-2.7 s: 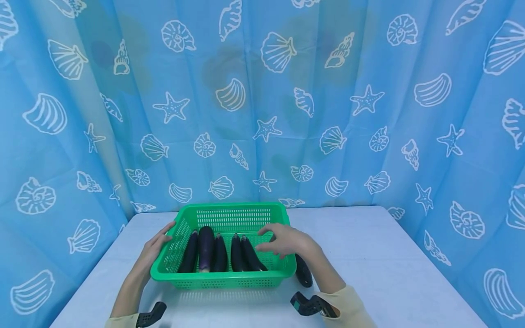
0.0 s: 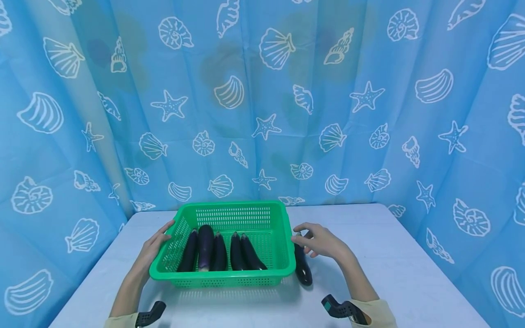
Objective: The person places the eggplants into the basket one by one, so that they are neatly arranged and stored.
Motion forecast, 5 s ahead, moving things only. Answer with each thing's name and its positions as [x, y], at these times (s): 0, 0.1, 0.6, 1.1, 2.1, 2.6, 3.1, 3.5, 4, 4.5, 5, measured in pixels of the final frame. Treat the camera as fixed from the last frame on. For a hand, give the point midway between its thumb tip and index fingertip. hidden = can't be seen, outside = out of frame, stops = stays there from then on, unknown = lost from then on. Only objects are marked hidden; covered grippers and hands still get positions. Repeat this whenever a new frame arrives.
right hand: [296, 231] [296, 231] [302, 232] [307, 233] [317, 242] [316, 244] [314, 242] [308, 238] [303, 241] [302, 240] [298, 243]

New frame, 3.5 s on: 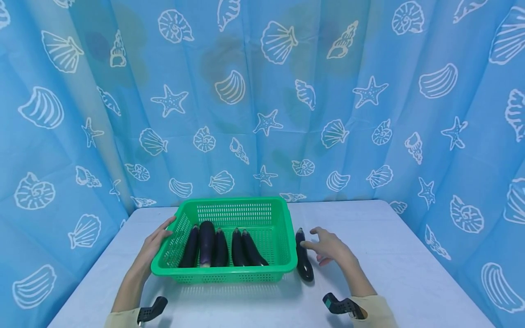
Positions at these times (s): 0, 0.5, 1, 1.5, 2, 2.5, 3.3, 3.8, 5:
dark purple eggplant: [303, 256] [303, 256] [304, 256] [304, 256] [304, 257] [306, 255] [309, 245] [309, 242] [302, 234]
right hand: [309, 235] [305, 238] [304, 237] [300, 240] [301, 240] [302, 237] [305, 230] [307, 226] [301, 217]

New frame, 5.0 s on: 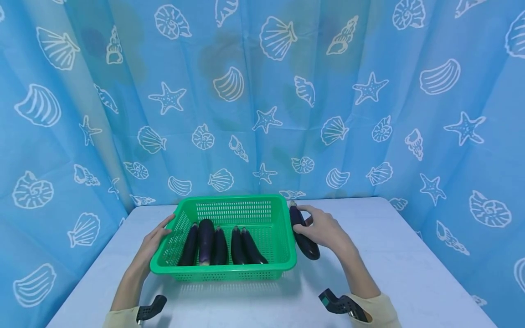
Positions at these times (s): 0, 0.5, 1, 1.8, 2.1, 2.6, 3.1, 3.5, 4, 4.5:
dark purple eggplant: [302, 232] [291, 228] [279, 230] [268, 237] [265, 239] [261, 245] stops
right hand: [300, 215] [289, 211] [277, 212] [265, 221] [261, 224] [257, 231] [259, 231] stops

